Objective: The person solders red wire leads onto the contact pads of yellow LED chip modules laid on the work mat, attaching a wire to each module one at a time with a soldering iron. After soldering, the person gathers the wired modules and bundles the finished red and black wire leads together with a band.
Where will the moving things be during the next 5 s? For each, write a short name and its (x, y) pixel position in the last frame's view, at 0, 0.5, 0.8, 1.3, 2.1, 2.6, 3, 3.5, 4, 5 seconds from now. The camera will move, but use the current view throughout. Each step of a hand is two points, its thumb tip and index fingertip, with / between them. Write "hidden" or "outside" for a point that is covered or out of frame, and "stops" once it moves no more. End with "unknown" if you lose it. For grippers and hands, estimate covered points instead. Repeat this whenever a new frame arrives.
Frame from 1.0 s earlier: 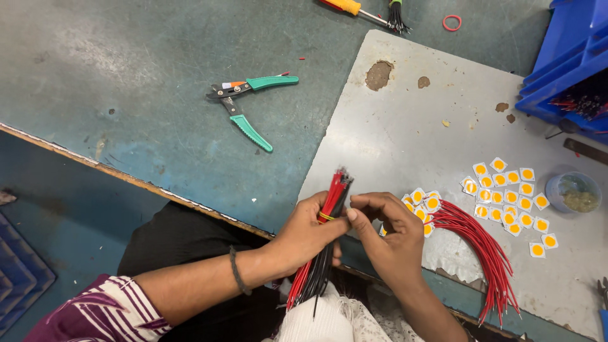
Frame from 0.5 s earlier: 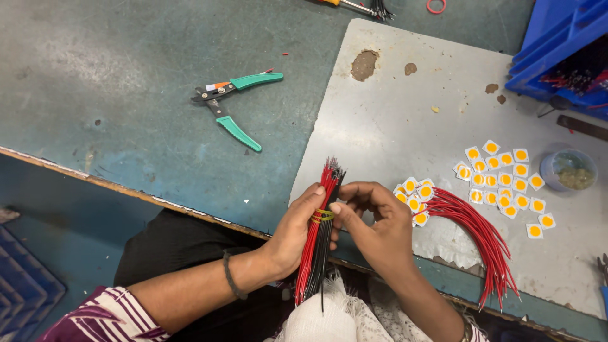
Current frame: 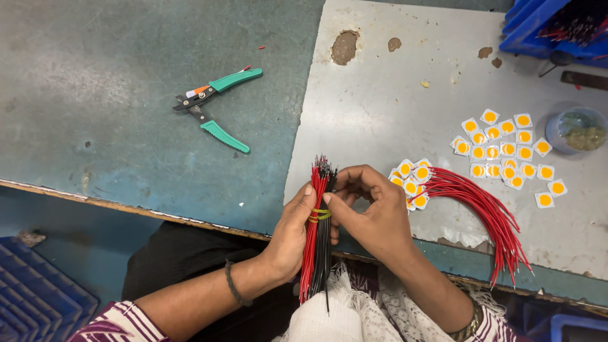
banded bundle of red and black wires: (317, 231) (323, 234) (326, 238) (322, 236) (325, 238) (329, 240) (328, 240) (325, 238) (314, 229) (321, 230)
small bunch of black wires: hidden hidden hidden hidden hidden hidden hidden hidden (335, 177) (345, 189)
left hand: (308, 188)/(334, 195) (312, 197)/(339, 193) (316, 198)/(343, 196) (323, 195)/(340, 190) (318, 194)/(340, 186) (316, 200)/(332, 177) (316, 196)/(343, 198) (325, 193)/(342, 191) (329, 181)/(336, 182) (324, 186)/(333, 187)
right hand: (330, 197)/(337, 182) (333, 200)/(341, 182) (334, 199)/(340, 184) (332, 190)/(327, 189) (331, 198)/(334, 181) (332, 201)/(334, 185) (330, 194)/(334, 183) (330, 192)/(325, 183) (337, 179)/(333, 177) (355, 184)/(348, 178)

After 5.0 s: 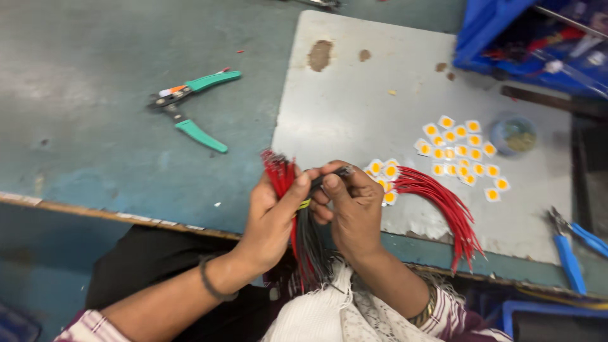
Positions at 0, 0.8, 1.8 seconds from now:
banded bundle of red and black wires: (300, 219) (320, 263) (208, 130)
small bunch of black wires: (321, 182) (440, 184) (334, 206)
left hand: (303, 178)/(311, 180) (332, 254)/(332, 242) (323, 220)/(325, 243)
right hand: (331, 178)/(324, 173) (548, 166)/(532, 156) (344, 205)/(330, 192)

